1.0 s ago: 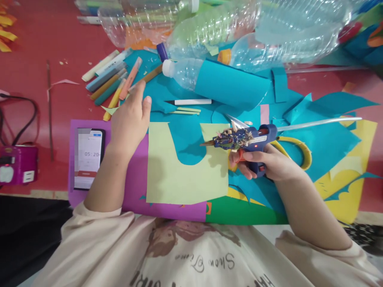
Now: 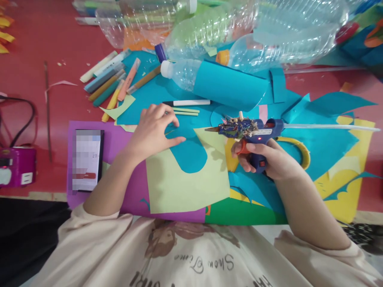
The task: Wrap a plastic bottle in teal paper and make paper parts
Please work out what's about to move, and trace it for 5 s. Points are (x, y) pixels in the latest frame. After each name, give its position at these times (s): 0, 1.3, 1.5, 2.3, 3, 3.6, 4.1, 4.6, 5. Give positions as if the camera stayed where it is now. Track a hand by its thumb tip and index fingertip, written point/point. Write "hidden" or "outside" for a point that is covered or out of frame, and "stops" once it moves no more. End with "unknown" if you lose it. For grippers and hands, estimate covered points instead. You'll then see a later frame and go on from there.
dark blue hot glue gun: (253, 136) (264, 126) (264, 126) (287, 127) (245, 143) stops
rounded teal paper piece: (187, 148) (216, 142) (216, 146) (210, 147) (206, 147) stops
left hand: (179, 135)/(175, 130) (187, 114)/(183, 122) (208, 138)/(212, 133) unknown
right hand: (242, 145)/(237, 154) (257, 131)/(244, 128) (256, 132)/(244, 131) (262, 140)/(256, 146) (223, 153)/(225, 161) (223, 154)/(228, 167) stops

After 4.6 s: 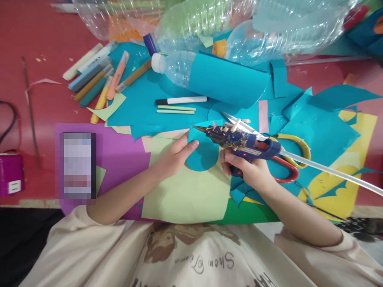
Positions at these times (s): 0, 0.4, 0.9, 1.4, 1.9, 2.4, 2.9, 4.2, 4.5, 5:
dark blue hot glue gun: (243, 144) (244, 143) (244, 143) (246, 141) (248, 139) (251, 137) (253, 136) (259, 133) (260, 132) (276, 129)
rounded teal paper piece: (203, 147) (203, 146) (202, 146) (201, 145) (201, 143) (200, 141) (198, 140) (196, 136) (196, 136) (193, 134)
right hand: (221, 154)/(229, 169) (222, 153)/(229, 168) (223, 153)/(227, 162) (224, 151)/(229, 163) (226, 149)/(232, 164) (230, 148)/(233, 157) (231, 146)/(235, 156) (236, 143)/(240, 152) (237, 142)/(238, 151) (277, 135)/(267, 137)

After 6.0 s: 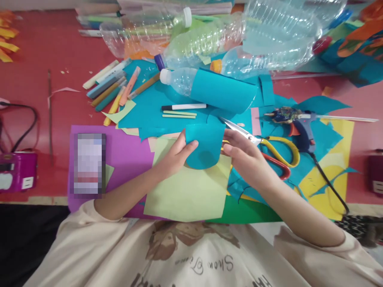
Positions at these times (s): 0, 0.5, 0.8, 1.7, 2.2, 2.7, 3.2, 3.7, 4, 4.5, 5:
rounded teal paper piece: (204, 145) (189, 129) (186, 121) (210, 143) (205, 153) (201, 156) (201, 159) (201, 158) (201, 157) (203, 160) (203, 161)
thin light green paper strip: (178, 116) (178, 116) (178, 116) (178, 116) (183, 113) (204, 124) (206, 135) (206, 135) (203, 135) (209, 140) (206, 143)
left hand: (199, 140)/(201, 122) (183, 123)/(184, 113) (179, 119)/(182, 111) (185, 120)/(185, 119) (173, 117)/(174, 118) (198, 129)/(200, 126) (202, 139)/(201, 137) (203, 139)/(203, 136) (203, 143)/(201, 122) (204, 147)/(206, 132) (207, 147)/(204, 145)
right hand: (219, 145)/(216, 135) (227, 158)/(228, 153) (207, 194)/(194, 194) (215, 139)/(216, 138) (211, 147)/(213, 151) (206, 151)/(212, 155) (206, 152)/(209, 157) (207, 152)/(215, 157) (208, 151)/(206, 153) (214, 146)/(215, 142) (212, 148)/(211, 145)

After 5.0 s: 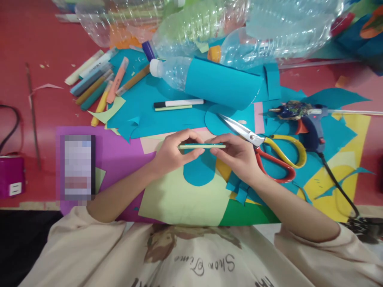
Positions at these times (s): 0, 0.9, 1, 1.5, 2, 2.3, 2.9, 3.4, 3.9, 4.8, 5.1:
thin light green paper strip: (202, 147) (200, 140) stops
left hand: (204, 149)/(201, 147) (202, 145)/(198, 139) (202, 144)/(200, 133) (199, 145)/(202, 136) (199, 144)/(201, 137) (200, 143)/(203, 134) (199, 145)/(202, 135) (165, 112)/(189, 126) (187, 128)/(193, 118) (197, 143)/(198, 116) (196, 143)/(194, 115)
right hand: (210, 150)/(209, 147) (206, 141)/(207, 140) (207, 139)/(208, 139) (209, 141)/(209, 139) (209, 141)/(209, 140) (209, 141)/(209, 135) (210, 140)/(211, 141) (210, 140)/(211, 140) (209, 141)/(210, 140) (210, 142)/(208, 136) (208, 142)/(205, 139)

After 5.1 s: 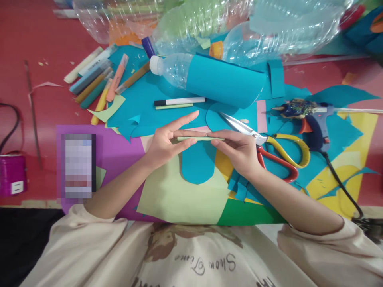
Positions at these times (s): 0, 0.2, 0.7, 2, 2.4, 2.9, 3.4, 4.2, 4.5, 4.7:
rounded teal paper piece: (198, 161) (198, 161) (197, 159) (199, 159) (198, 163) (195, 161) (172, 147) stops
thin light green paper strip: (201, 139) (200, 138) (201, 137) (204, 136) (201, 140) (195, 138) (173, 124) (180, 125) stops
left hand: (197, 143)/(195, 114) (198, 140)/(196, 110) (198, 141)/(195, 108) (169, 109)/(169, 129) (198, 149)/(190, 94) (196, 141)/(192, 99) (175, 126)/(172, 82) (166, 109)/(173, 102) (162, 107)/(168, 104) (159, 104)/(170, 102)
right hand: (209, 141)/(206, 138) (209, 141)/(204, 138) (214, 141)/(219, 115) (214, 137)/(222, 120) (211, 142)/(220, 125) (211, 142)/(219, 125) (223, 133)/(223, 130) (210, 142)/(206, 139) (222, 133)/(220, 149) (219, 138)/(216, 154)

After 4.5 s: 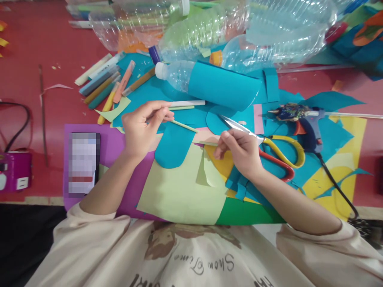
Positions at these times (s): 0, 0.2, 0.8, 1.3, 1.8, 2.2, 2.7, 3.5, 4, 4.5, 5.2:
dark blue hot glue gun: (303, 120) (303, 120) (303, 120) (303, 120) (303, 120) (303, 120) (303, 120) (303, 120) (302, 117) (351, 131) (246, 144)
rounded teal paper piece: (224, 122) (224, 122) (223, 121) (201, 154) (201, 154) (198, 155) (202, 161) (204, 143) (206, 149) stops
left hand: (166, 108)/(171, 105) (164, 105)/(174, 103) (167, 106)/(166, 101) (171, 112)/(174, 111) (164, 109)/(168, 96) (165, 115)/(168, 113) (173, 115)/(176, 112) (199, 134)/(204, 132) (203, 145)/(209, 142) (204, 149)/(207, 143) (206, 144)/(211, 141)
right hand: (221, 132)/(219, 148) (218, 137)/(216, 153) (218, 133)/(214, 136) (208, 164)/(206, 167) (213, 142)/(216, 140) (207, 149)/(216, 141) (216, 145)/(214, 147) (287, 117)/(292, 104) (291, 138)/(312, 133) (298, 149)/(318, 143) (223, 153)/(229, 161)

